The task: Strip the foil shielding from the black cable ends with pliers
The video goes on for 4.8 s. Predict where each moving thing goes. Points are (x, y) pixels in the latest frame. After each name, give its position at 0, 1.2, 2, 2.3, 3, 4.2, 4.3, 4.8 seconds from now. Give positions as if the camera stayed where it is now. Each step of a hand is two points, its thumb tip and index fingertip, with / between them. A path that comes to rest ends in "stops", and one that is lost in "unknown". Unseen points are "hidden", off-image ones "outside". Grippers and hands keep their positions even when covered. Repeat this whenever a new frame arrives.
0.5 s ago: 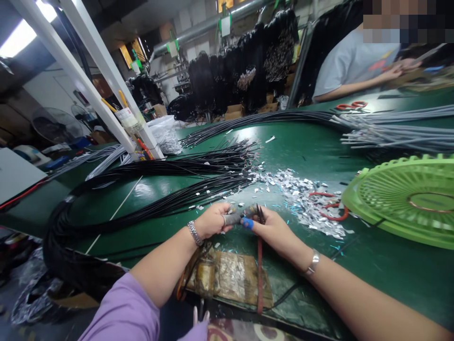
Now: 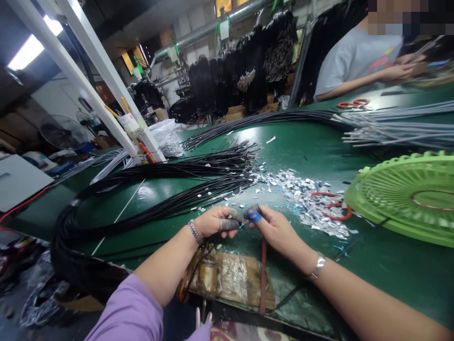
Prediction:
cutting pliers with red strap: (259, 214) (260, 222) (257, 226) (263, 221) (263, 223) (261, 219) stops
single black cable: (241, 221) (241, 225) (240, 217) (241, 215) stops
left hand: (243, 226)/(242, 227) (247, 230)/(234, 231) (245, 216)/(232, 222) (244, 215)/(233, 222) (245, 217)/(234, 223) (238, 216)/(229, 221) stops
right hand: (246, 210)/(252, 223) (243, 221)/(252, 231) (244, 223)/(253, 232) (247, 215)/(251, 219) (254, 221)/(255, 225) (254, 218)/(250, 220) (254, 218)/(248, 213) (250, 218)/(243, 209)

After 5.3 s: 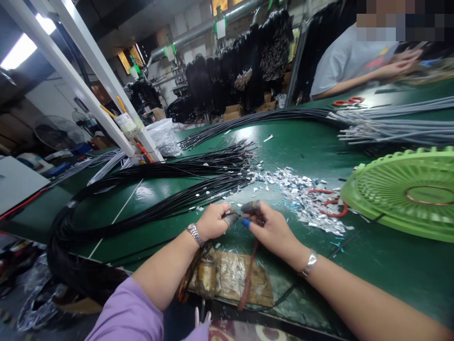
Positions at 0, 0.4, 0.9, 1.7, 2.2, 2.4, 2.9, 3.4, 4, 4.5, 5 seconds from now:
cutting pliers with red strap: (258, 218) (260, 217) (256, 217) (265, 214) (259, 217) (257, 219) (258, 219) (257, 225) (258, 221) (268, 212) (260, 218)
single black cable: (236, 213) (235, 212) (234, 215) (241, 219) (240, 219) (239, 219) (238, 220) (241, 224) (243, 220) (241, 214) (239, 217)
left hand: (236, 216)/(228, 221) (235, 214)/(228, 220) (234, 217)/(229, 222) (240, 220)/(234, 222) (248, 220)/(234, 224) (244, 219)/(233, 223) (241, 223)/(232, 226) (244, 228)/(232, 230) (246, 223)/(233, 225) (242, 215)/(236, 219) (242, 217)/(234, 220)
right hand: (246, 220)/(243, 214) (239, 212)/(244, 217) (238, 220)/(243, 225) (247, 213)/(254, 214) (240, 221)/(245, 225) (242, 220)/(251, 226) (240, 224)/(247, 228) (244, 231)/(252, 233) (247, 227)/(257, 227) (249, 206)/(254, 217) (241, 220)/(245, 221)

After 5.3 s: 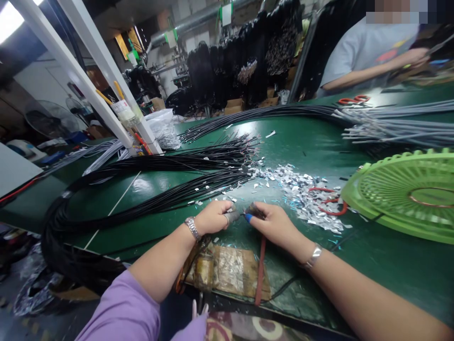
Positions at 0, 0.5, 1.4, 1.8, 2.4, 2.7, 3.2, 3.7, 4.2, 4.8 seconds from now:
cutting pliers with red strap: (258, 214) (265, 210) (254, 211) (254, 212) (257, 214) (260, 218) (266, 209) (269, 208) (262, 211) (261, 211)
single black cable: (240, 213) (237, 202) (239, 204) (239, 206) (239, 209) (241, 218) (242, 213) stops
left hand: (238, 216)/(230, 220) (242, 202)/(236, 207) (244, 204)/(234, 207) (246, 206)/(236, 210) (243, 211)/(233, 217) (246, 223)/(233, 225) (249, 213)/(235, 218) (244, 208)/(233, 214) stops
right hand: (247, 217)/(254, 222) (251, 202)/(251, 210) (243, 210)/(238, 215) (244, 204)/(242, 215) (250, 214)/(252, 218) (243, 224)/(254, 231) (250, 207)/(258, 214) (246, 206)/(252, 208) (246, 203)/(245, 213) (247, 203)/(246, 217)

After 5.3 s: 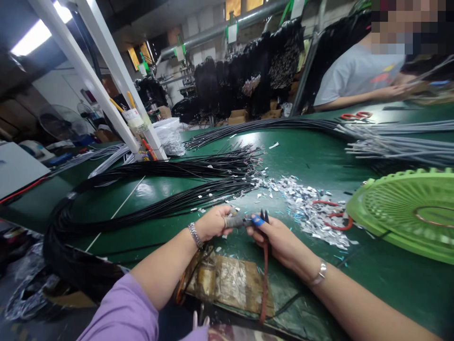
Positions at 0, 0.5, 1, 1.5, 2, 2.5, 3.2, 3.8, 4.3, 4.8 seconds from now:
left hand: (250, 220)/(235, 223) (249, 219)/(235, 223) (249, 218)/(236, 223) (248, 219)/(237, 223) (248, 219)/(236, 223) (248, 218)/(236, 222) (250, 224)/(235, 225) (236, 222)/(232, 225) stops

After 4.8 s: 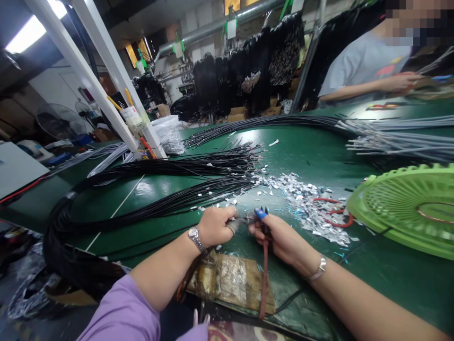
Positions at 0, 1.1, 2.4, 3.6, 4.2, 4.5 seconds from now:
cutting pliers with red strap: (265, 220) (271, 216) (268, 218) (263, 217) (267, 228) (267, 235)
single black cable: (239, 219) (237, 219) (239, 217) (244, 225) (241, 223) (235, 211)
left hand: (237, 221)/(234, 224) (245, 223)/(235, 226) (247, 221)/(233, 224) (236, 227)/(233, 229) (243, 228)/(235, 231) (241, 208)/(229, 217)
right hand: (250, 210)/(251, 226) (251, 220)/(252, 213) (246, 215)/(250, 212) (248, 222)/(250, 218) (261, 227)/(256, 228) (252, 233)/(247, 231)

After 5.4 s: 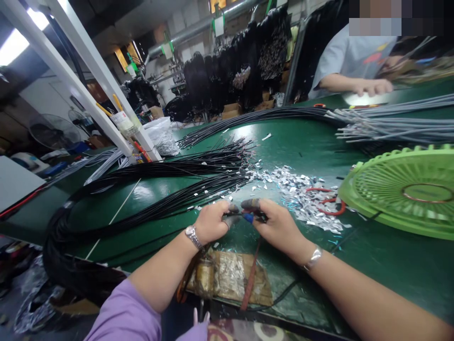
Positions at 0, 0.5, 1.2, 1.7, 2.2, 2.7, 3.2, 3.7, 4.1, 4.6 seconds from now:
cutting pliers with red strap: (260, 217) (266, 208) (266, 216) (262, 223) (268, 210) (257, 220) (263, 234) outside (227, 329) (221, 331)
single black cable: (237, 214) (235, 213) (234, 215) (235, 222) (233, 222) (232, 221) outside outside outside outside
pink clothespin: (201, 318) (201, 318) (201, 318) (201, 318) (201, 318) (201, 318) (201, 318) (201, 318) (201, 318) (210, 333)
left hand: (236, 218)/(235, 214) (238, 215)/(232, 220) (240, 219)/(234, 220) (243, 229)/(233, 229) (242, 231)/(234, 230) (245, 236)/(233, 232) outside outside outside outside
right hand: (251, 216)/(244, 214) (247, 205)/(248, 210) (251, 215)/(247, 215) (250, 226)/(248, 228) (247, 210)/(252, 215) (238, 227)/(249, 229) (243, 227)/(249, 242) outside (200, 322)/(222, 330) (201, 311)/(208, 328)

